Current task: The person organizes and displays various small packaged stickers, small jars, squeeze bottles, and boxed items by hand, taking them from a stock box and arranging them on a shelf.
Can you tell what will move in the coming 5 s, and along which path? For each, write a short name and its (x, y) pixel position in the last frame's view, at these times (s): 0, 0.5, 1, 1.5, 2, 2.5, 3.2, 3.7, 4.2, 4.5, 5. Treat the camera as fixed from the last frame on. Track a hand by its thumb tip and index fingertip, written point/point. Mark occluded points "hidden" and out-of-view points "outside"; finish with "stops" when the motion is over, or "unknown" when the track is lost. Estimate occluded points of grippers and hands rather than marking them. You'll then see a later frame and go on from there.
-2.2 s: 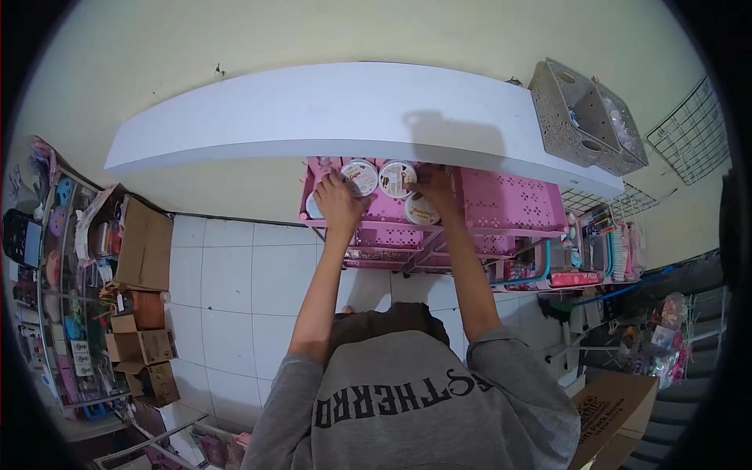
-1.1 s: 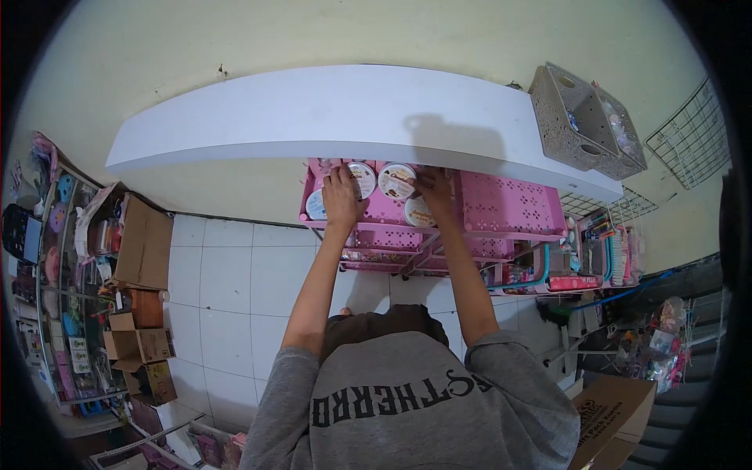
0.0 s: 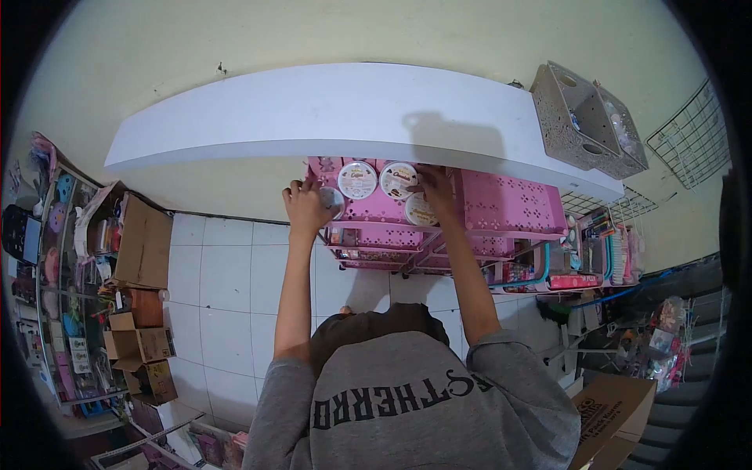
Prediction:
left hand: (328, 205)/(317, 183) (334, 216)/(323, 184) (336, 211)/(324, 183) (342, 215)/(326, 186) (331, 221)/(322, 182) (335, 218)/(317, 188) (336, 217)/(314, 185) (337, 217)/(316, 185) (338, 217)/(314, 180) (339, 215)/(315, 180) (334, 205)/(315, 181)
right hand: (419, 174)/(416, 164) (409, 181)/(409, 170) (363, 187)/(343, 172) (366, 184)/(343, 163) (366, 193)/(352, 168) (364, 199)/(367, 177) (365, 204)/(371, 177) (364, 200)/(370, 175) (365, 202)/(367, 176) (399, 203)/(414, 178) (399, 198)/(410, 181)

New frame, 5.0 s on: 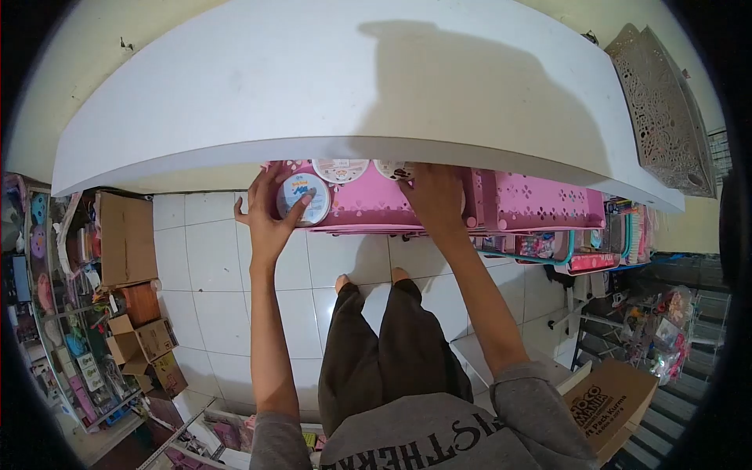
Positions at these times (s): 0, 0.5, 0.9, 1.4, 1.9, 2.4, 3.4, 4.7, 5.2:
left hand: (310, 201)/(280, 168) (336, 216)/(313, 193) (390, 202)/(396, 176) (403, 215)/(404, 199) (401, 214)/(406, 191) (398, 218)/(408, 185) (424, 203)/(416, 179) (400, 236)/(413, 215) (559, 397)/(566, 389)
right hand: (402, 181)/(418, 156) (423, 175)/(434, 155) (455, 187)/(454, 167) (447, 195)/(442, 170) (441, 191)/(447, 165) (451, 204)/(452, 170) (463, 204)/(463, 166) (508, 346)/(524, 323) outside

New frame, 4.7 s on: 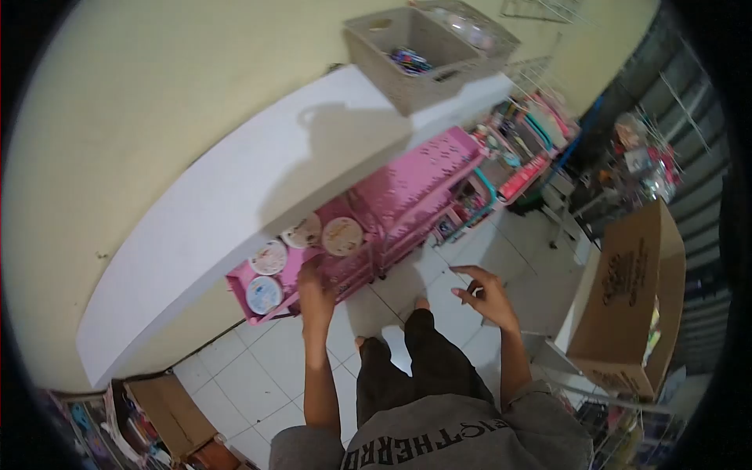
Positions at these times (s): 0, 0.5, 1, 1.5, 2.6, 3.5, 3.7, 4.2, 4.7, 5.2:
yellow tube with green cap: hidden hidden (652, 324) (652, 324) (651, 330) (512, 362) (419, 413) (350, 444) (238, 417) (184, 406)
yellow tube with green cap: hidden hidden (653, 349) (653, 349) (652, 355) (636, 331) (556, 368) (447, 409) (326, 395) (180, 355)
left hand: (328, 277)/(326, 260) (554, 293)/(554, 284) (653, 298)/(657, 291) (663, 311)/(669, 309) (652, 328)/(654, 317) (465, 356)/(479, 345) (367, 408)/(379, 392) (282, 440)/(297, 423) (190, 409)/(205, 396) (156, 398)/(166, 388)
right hand: (456, 292)/(454, 269) (648, 340)/(654, 333) (674, 368)/(682, 366) (671, 354)/(680, 342) (653, 353)/(655, 340) (653, 299)/(647, 290) (555, 325)/(532, 339) (422, 375)/(379, 389) (291, 380)/(281, 382) (188, 388)/(173, 360)

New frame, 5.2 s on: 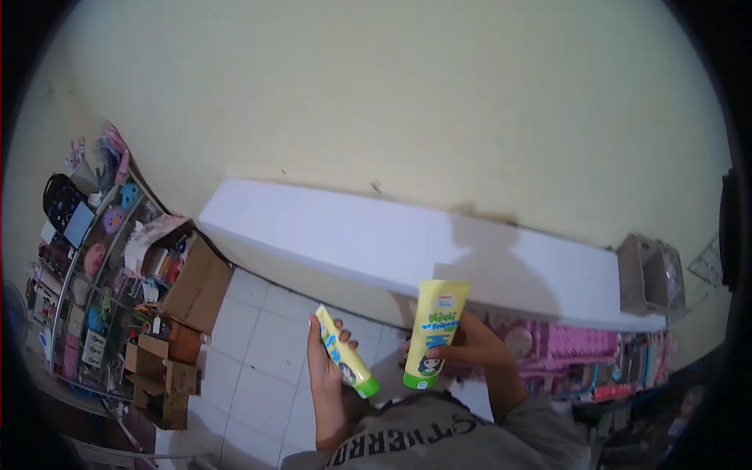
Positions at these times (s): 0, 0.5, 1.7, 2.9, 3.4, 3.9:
yellow tube with green cap: (345, 352) (173, 273) (198, 152) (212, 155) stops
yellow tube with green cap: (435, 334) (316, 208) (230, 171) (222, 176) stops
left hand: (304, 316)/(326, 320) (167, 257)/(177, 252) (219, 155)/(217, 147) (226, 180)/(226, 163) (222, 177)/(222, 166) (190, 193)/(192, 187)
right hand: (426, 361)/(416, 329) (302, 222)/(316, 201) (220, 175)/(234, 166) (213, 183)/(223, 172) (212, 185)/(223, 171) (194, 267)/(205, 262)

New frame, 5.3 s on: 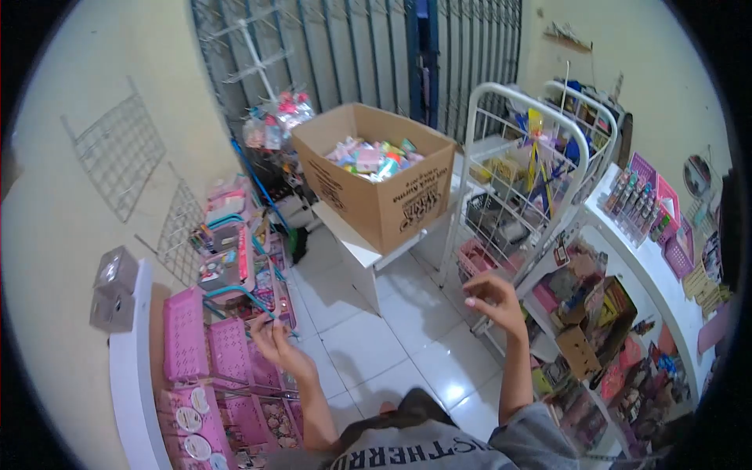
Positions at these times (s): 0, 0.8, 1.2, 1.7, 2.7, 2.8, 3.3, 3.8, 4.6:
teal tube with red cap: hidden (389, 145) (390, 174) (398, 170) outside outside hidden hidden hidden
teal tube with red cap: hidden (403, 110) (405, 147) (402, 134) (175, 295) (158, 352) hidden hidden hidden
left hand: (275, 324)/(265, 318) (371, 134)/(365, 129) (393, 173)/(382, 169) (392, 172)/(389, 161) outside outside unknown
right hand: (467, 303)/(469, 287) (416, 110)/(414, 105) (400, 139)/(399, 139) (401, 124)/(401, 122) (152, 277)/(154, 271) (132, 337)/(134, 331) unknown

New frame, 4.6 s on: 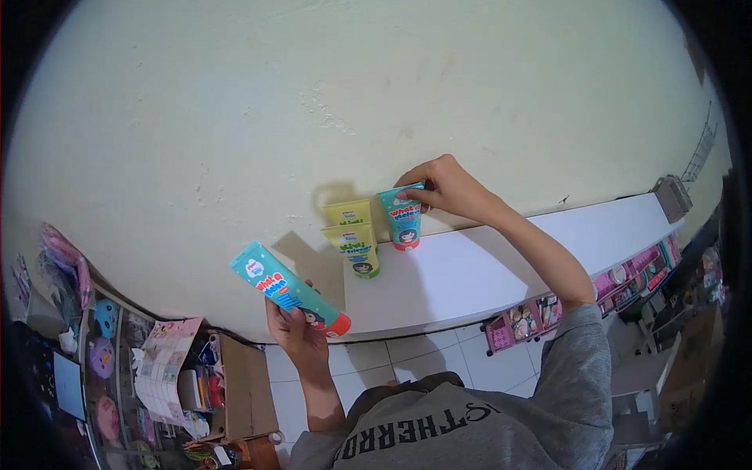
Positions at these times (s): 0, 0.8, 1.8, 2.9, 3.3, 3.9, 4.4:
teal tube with red cap: (288, 289) (425, 267) (408, 241) (424, 245) (465, 258) hidden hidden
left hand: (295, 309)/(277, 279) (417, 297)/(390, 266) (339, 288)/(318, 279) (371, 313)/(345, 307) (565, 335)/(563, 322) (643, 376)/(648, 366) (683, 348)/(687, 339)
right hand: (406, 195)/(404, 191) (443, 253)/(441, 246) (423, 228)/(421, 218) (450, 232)/(449, 211) (637, 340)/(640, 329) (645, 443)/(645, 442) unknown

